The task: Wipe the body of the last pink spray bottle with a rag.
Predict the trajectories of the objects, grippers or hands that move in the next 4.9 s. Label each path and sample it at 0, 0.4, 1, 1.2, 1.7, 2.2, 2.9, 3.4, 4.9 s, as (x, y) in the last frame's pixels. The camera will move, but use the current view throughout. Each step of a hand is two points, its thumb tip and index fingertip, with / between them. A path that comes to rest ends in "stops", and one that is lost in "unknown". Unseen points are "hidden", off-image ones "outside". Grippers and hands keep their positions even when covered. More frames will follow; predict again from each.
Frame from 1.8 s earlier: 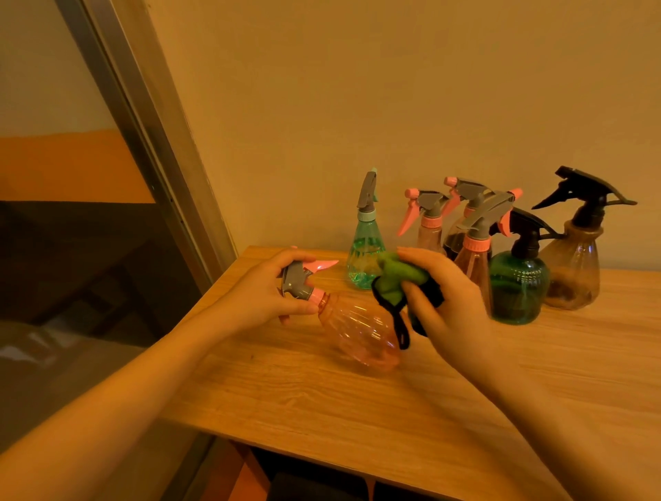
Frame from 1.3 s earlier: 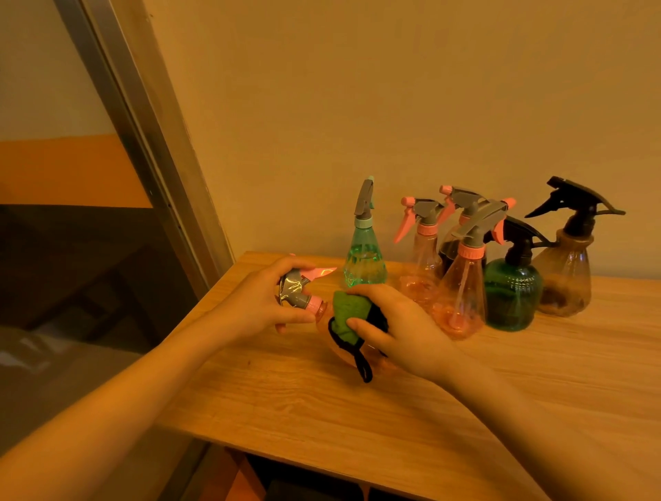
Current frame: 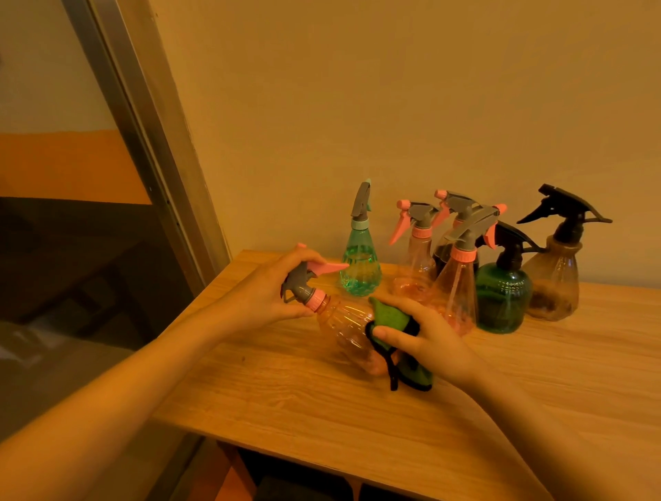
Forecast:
round pink spray bottle: (348, 325) (351, 323) (348, 324) (350, 324) (339, 325) (353, 328) (340, 321) (355, 342) (345, 326)
green rag with black trim: (397, 336) (394, 330) (397, 333) (403, 339) (363, 320) (401, 344) (373, 335) (344, 305) (379, 335)
left hand: (319, 311)/(328, 263) (330, 304)/(334, 227) (321, 304)/(316, 249) (320, 304)/(313, 253) (322, 304)/(324, 252) (322, 309)/(319, 258) (303, 269)/(315, 258) (314, 263)/(329, 250) (307, 275)/(319, 255)
right hand: (375, 332)/(370, 294) (372, 327)/(368, 290) (373, 327)/(366, 292) (383, 331)/(375, 297) (340, 323)/(339, 284) (377, 344)/(378, 300) (352, 342)/(360, 290) (317, 301)/(322, 283) (358, 344)/(367, 294)

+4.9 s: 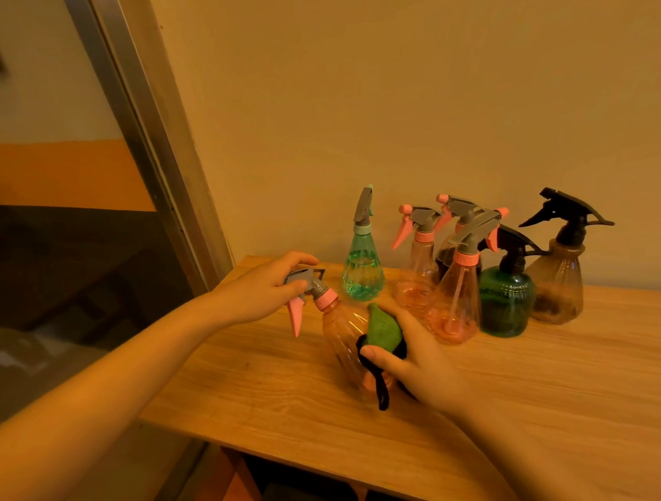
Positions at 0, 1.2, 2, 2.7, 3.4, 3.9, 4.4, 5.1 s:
round pink spray bottle: (349, 331) (354, 333) (352, 334) (340, 327) (345, 338) (350, 337) (346, 339) (354, 347)
green rag with black trim: (383, 339) (404, 348) (392, 341) (362, 329) (370, 333) (395, 350) (393, 355) (407, 359)
left hand: (311, 279)/(322, 259) (302, 302)/(316, 275) (305, 313)/(319, 292) (300, 309)/(305, 295) (300, 319)/(308, 305) (318, 324)/(316, 301) (343, 369)/(354, 294) (356, 374)/(359, 301)
right hand: (362, 348)/(371, 299) (379, 352)/(381, 304) (367, 355)/(366, 303) (338, 340)/(342, 286) (346, 335)/(347, 311) (370, 365)/(371, 304) (367, 371)/(372, 310) (382, 370)/(397, 306)

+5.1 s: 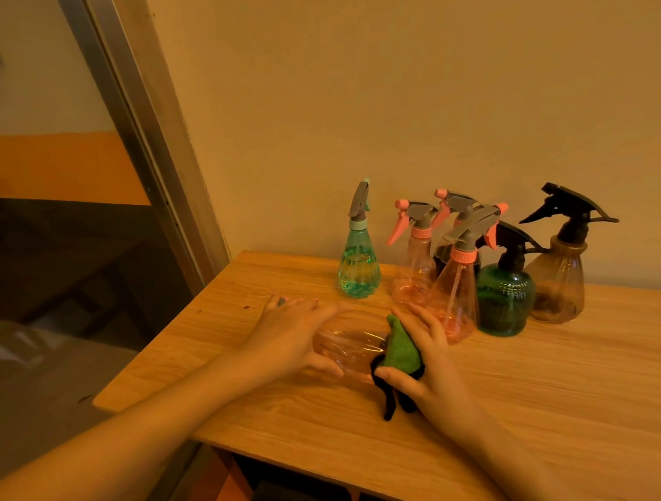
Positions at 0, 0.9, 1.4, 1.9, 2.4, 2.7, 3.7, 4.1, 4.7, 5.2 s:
round pink spray bottle: (346, 346) (323, 276) (320, 282) (319, 279) (324, 293) (332, 294) (328, 297) (332, 299) (344, 307) (344, 298)
green rag with black trim: (400, 359) (361, 270) (358, 281) (362, 295) (367, 304) (393, 326) (419, 353) (426, 366) stops
left hand: (348, 374)/(353, 298) (349, 309)/(332, 225) (339, 318)/(325, 237) (341, 319)/(319, 238) (343, 332)/(333, 252) (335, 331)/(330, 265) (321, 312)/(343, 265) (328, 302)/(347, 271) (347, 307)/(369, 274) (348, 291)/(360, 217)
right hand: (373, 370)/(391, 304) (336, 296)/(349, 229) (334, 306)/(345, 243) (350, 315)/(350, 257) (347, 318)/(351, 261) (379, 334)/(376, 283) (413, 313)/(401, 317) (413, 347)/(412, 322) (418, 354)/(409, 333) (416, 354)/(406, 331)

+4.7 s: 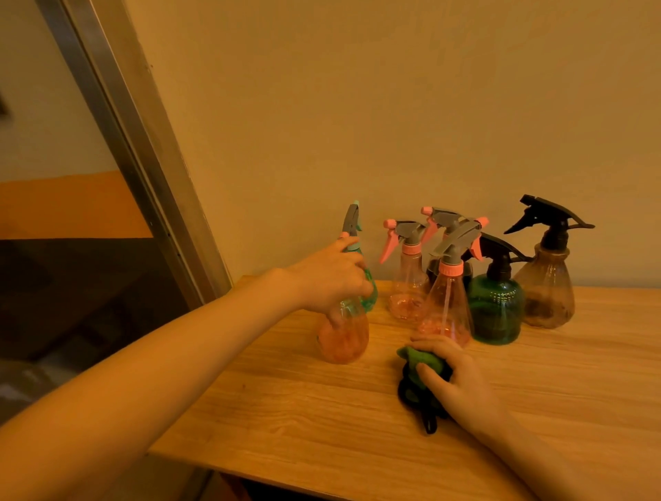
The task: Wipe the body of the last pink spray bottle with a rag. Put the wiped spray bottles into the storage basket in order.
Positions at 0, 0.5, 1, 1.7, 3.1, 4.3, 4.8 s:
green rag with black trim: (421, 381) (420, 380) (412, 382) (349, 397) (260, 338) (215, 400) (214, 387)
left hand: (345, 326)/(364, 292) (344, 310)/(351, 239) (339, 295)/(337, 240) (321, 371)/(334, 353) (265, 336)/(271, 318) (225, 407)/(241, 381) (220, 391)/(235, 367)
right hand: (416, 367)/(405, 347) (414, 367)/(402, 345) (406, 371)/(400, 342) (355, 391)/(348, 358) (293, 400)/(286, 369) (287, 396)/(284, 375) (293, 392)/(290, 377)

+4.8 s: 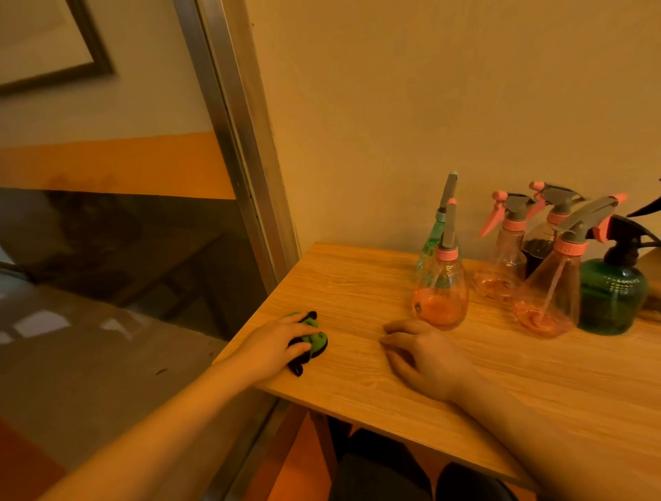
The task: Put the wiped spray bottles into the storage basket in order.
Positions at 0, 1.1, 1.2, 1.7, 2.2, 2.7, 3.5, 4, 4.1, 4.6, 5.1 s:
round pink spray bottle: (441, 286) (441, 286) (441, 286) (441, 290) (496, 323) (511, 320) (517, 323) (583, 376) (628, 398) outside hidden
green rag with black trim: (308, 338) (384, 274) (384, 275) (375, 273) stops
teal spray bottle: (432, 245) (432, 245) (432, 245) (432, 245) (432, 245) (439, 253) (417, 286) (465, 340) (490, 346) outside outside
left hand: (312, 342)/(323, 323) (385, 275)/(379, 256) (385, 275)/(379, 256) (426, 272)/(431, 254) (457, 293)/(465, 280) (462, 270)/(415, 227) (439, 307)/(406, 259) (493, 377)/(456, 306) (520, 387)/(482, 310) outside outside
right hand: (388, 351)/(378, 339) (480, 338)/(474, 330) (480, 337)/(473, 329) (472, 337)/(486, 285) (490, 349)/(507, 288) (495, 346)/(517, 286) (491, 345)/(529, 293) (546, 386)/(597, 334) (575, 401)/(638, 350) outside unknown

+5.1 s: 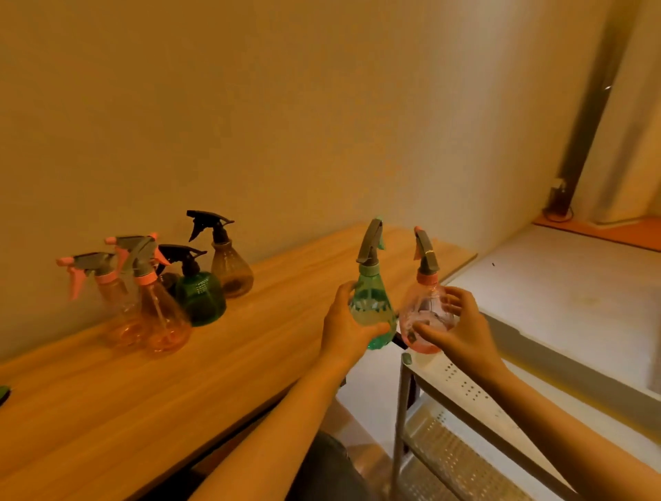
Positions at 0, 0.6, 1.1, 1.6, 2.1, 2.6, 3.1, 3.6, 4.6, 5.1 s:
round pink spray bottle: (427, 309) (484, 317) (479, 316) (483, 308) (483, 308) (483, 308) (483, 308) (483, 308) hidden hidden
teal spray bottle: (371, 305) (432, 317) (432, 319) (444, 331) (465, 345) (465, 358) (465, 358) (461, 345) hidden hidden
conical pink spray bottle: (160, 314) (160, 314) (160, 314) (160, 314) (160, 314) (160, 314) (160, 314) (160, 314) (166, 322) (194, 335)
left hand: (391, 324)/(365, 281) (447, 341)/(424, 298) (443, 346)/(424, 304) (456, 357)/(439, 317) (466, 359)/(457, 323) (472, 366)/(458, 339) (447, 357)/(449, 333) (384, 283)/(388, 286) (60, 316)/(42, 306) (147, 316)/(91, 296)
right hand: (411, 325)/(439, 287) (465, 338)/(485, 315) (465, 339)/(488, 310) (488, 332)/(488, 325) (476, 349)/(470, 334) (477, 364)/(475, 347) (484, 355)/(485, 347) (475, 286)/(467, 284) (145, 339)/(172, 296) (181, 364)/(192, 311)

